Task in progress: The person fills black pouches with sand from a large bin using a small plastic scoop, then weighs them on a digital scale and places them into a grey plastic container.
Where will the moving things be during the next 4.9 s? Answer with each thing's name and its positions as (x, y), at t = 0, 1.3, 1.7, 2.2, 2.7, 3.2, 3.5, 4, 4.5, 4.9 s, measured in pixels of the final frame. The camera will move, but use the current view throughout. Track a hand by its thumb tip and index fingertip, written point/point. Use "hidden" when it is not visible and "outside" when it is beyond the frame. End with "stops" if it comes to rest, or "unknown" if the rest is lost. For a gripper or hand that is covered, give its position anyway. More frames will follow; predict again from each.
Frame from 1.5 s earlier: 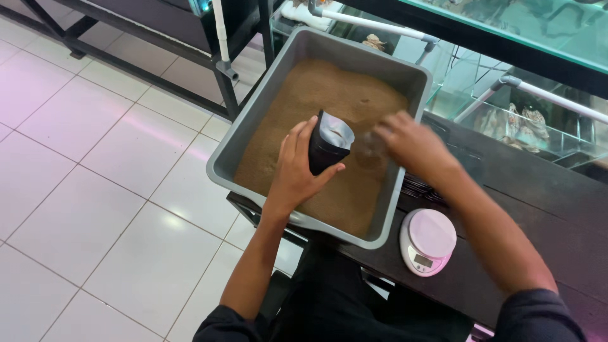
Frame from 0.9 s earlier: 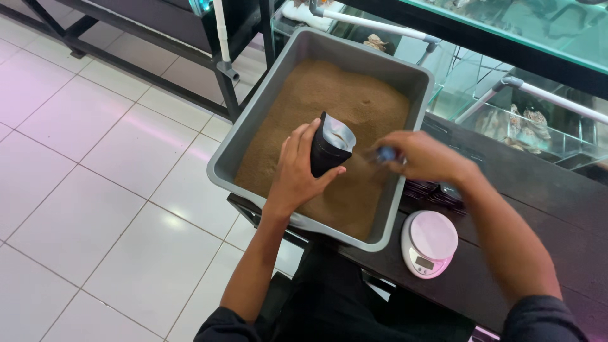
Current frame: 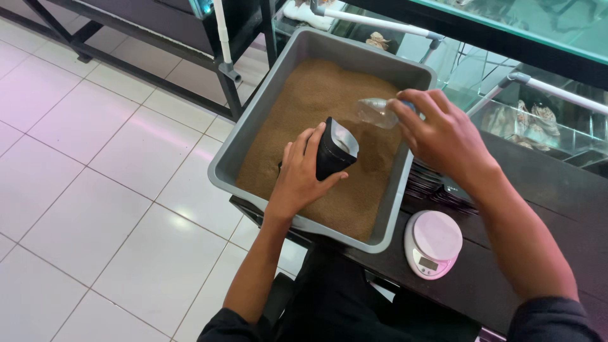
clear bottle scoop with blue cap: (382, 111) (372, 127) (384, 122) (355, 181) (398, 120) (381, 107) (376, 150) (381, 151) (366, 124) (384, 120)
right hand: (404, 122)/(393, 105) (394, 138)/(387, 114) (398, 130)/(388, 118) (355, 195)/(352, 185) (415, 129)/(404, 108) (402, 117)/(391, 104) (390, 148)/(379, 140) (389, 158)/(379, 141) (387, 138)/(375, 117) (402, 127)/(391, 111)

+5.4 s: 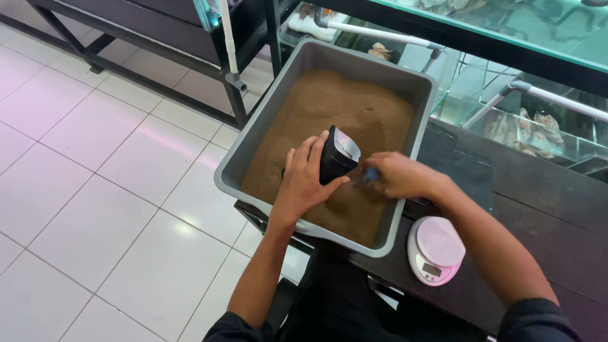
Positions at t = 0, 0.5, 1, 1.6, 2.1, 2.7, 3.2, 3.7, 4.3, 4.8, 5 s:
clear bottle scoop with blue cap: (364, 178) (382, 125) (384, 120) (366, 180) (391, 126) (381, 138) (359, 187) (391, 123) (378, 158) (377, 168) (399, 134)
right hand: (371, 190)/(363, 172) (399, 139)/(394, 112) (404, 131)/(393, 116) (373, 189)/(364, 172) (403, 139)/(398, 111) (403, 150)/(395, 131) (362, 198)/(357, 186) (406, 135)/(397, 108) (396, 158)/(386, 150) (385, 173)/(377, 159) (409, 145)/(402, 120)

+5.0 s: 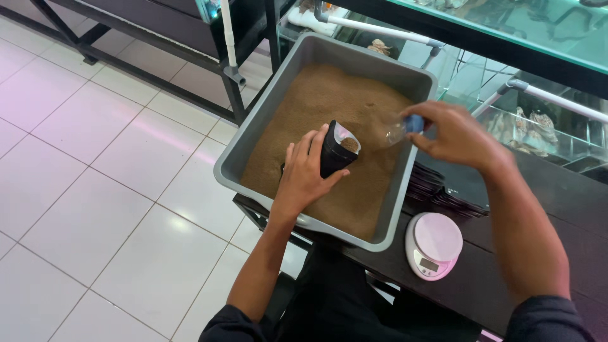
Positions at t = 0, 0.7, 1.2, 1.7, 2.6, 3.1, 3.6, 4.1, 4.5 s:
black stand-up pouch: (338, 150) (335, 148) (314, 142) (333, 139) (425, 161) (511, 252) (499, 275) (506, 285) (499, 283)
clear bottle scoop with blue cap: (399, 130) (376, 142) (334, 183) (346, 188) stops
left hand: (348, 171)/(326, 124) (344, 166)/(322, 122) (334, 154)/(289, 117) (308, 145)/(312, 136) (399, 171)/(405, 166) (490, 244)/(498, 242) (468, 267)/(489, 254) (471, 273)/(492, 257) (479, 277)/(475, 278)
right hand: (410, 140)/(403, 115) (396, 149)/(384, 132) (318, 191)/(331, 177) (346, 161)/(356, 163) (447, 185)/(454, 183) (516, 274)/(523, 276) (503, 296)/(510, 292) (520, 310)/(530, 306) (501, 305)/(505, 304)

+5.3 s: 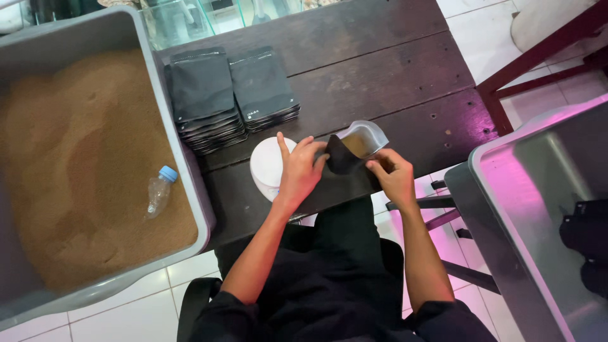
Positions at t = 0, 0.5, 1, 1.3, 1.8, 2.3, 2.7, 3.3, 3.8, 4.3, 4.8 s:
black stand-up pouch: (353, 147) (318, 135) (278, 140) (282, 139) (279, 142) (281, 143) (281, 143) (281, 143) (281, 143) (280, 142) (259, 132)
left hand: (330, 157)/(329, 147) (288, 145)/(286, 144) (254, 158)/(249, 157) (255, 157)/(253, 154) (255, 160)/(252, 157) (224, 155)/(237, 149) (231, 158)/(241, 154) (232, 157)/(242, 153) (233, 156)/(239, 152) (250, 162)/(243, 154) (237, 154)/(240, 158)
right hand: (369, 163)/(371, 154) (336, 147)/(335, 147) (298, 147)/(297, 149) (301, 146)/(299, 145) (299, 148)/(298, 147) (320, 121)/(310, 122) (316, 130)/(309, 132) (313, 132)/(308, 136) (311, 135)/(307, 136) (298, 147)/(302, 143) (289, 180)/(291, 141)

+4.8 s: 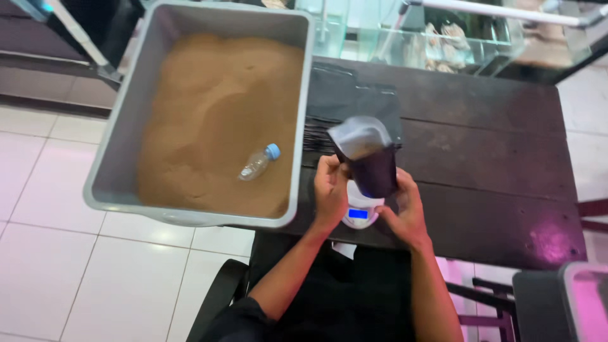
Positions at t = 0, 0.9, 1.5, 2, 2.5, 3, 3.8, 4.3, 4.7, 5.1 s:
black stand-up pouch: (367, 156) (323, 140) (322, 142) (375, 158) (378, 170) (376, 169) (376, 169) (376, 169) (378, 168) (358, 148)
left hand: (344, 165)/(343, 169) (330, 163)/(314, 147) (327, 168)/(310, 148) (344, 173)/(350, 160) (349, 178)/(352, 159) (330, 166)/(336, 154) (331, 165)/(338, 157) (332, 166)/(339, 157) (357, 174)/(358, 164) (340, 164)/(344, 162)
right hand: (377, 208)/(394, 176) (361, 170)/(371, 128) (355, 177)/(368, 140) (364, 202)/(380, 168) (366, 201)/(385, 171) (405, 179)/(395, 172) (400, 179)/(393, 179) (398, 180)/(392, 179) (383, 184)/(388, 179) (380, 188)/(389, 166)

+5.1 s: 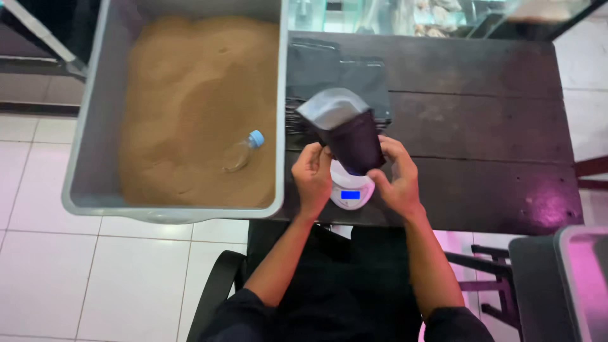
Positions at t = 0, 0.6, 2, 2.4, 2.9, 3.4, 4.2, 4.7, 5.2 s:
black stand-up pouch: (345, 130) (300, 127) (369, 141) (368, 150) (365, 152) (365, 152) (365, 148) (348, 134) (299, 127)
left hand: (328, 149)/(331, 147) (321, 148)/(304, 135) (337, 154)/(342, 147) (324, 151)/(328, 137) (314, 147)/(321, 139) (315, 147)/(323, 140) (333, 158)/(330, 143) (330, 153)/(330, 152) (316, 150)/(295, 132)
right hand: (369, 171)/(378, 147) (329, 156)/(339, 108) (354, 179)/(376, 144) (385, 165)/(386, 142) (393, 152)/(387, 151) (389, 153)/(383, 155) (376, 162)/(380, 155) (383, 153)/(383, 149) (328, 158)/(348, 113)

